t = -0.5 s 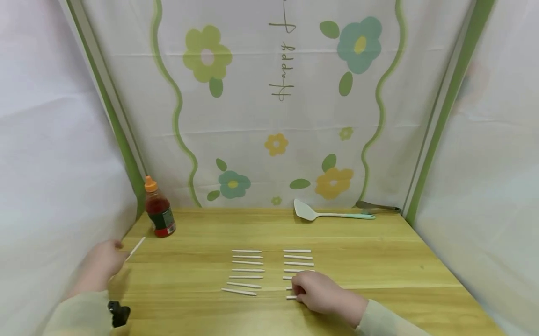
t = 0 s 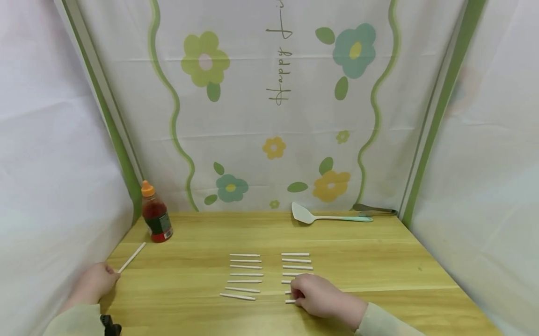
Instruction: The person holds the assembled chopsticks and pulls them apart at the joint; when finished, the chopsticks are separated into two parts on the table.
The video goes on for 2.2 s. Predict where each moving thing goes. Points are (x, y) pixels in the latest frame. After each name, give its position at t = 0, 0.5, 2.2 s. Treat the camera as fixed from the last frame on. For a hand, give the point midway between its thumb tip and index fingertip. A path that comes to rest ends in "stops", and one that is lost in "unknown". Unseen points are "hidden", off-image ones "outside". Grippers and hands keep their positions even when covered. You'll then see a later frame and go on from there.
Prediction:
white jointed chopstick: (137, 260) (163, 250) (227, 231)
right hand: (295, 306) (280, 290) (314, 234)

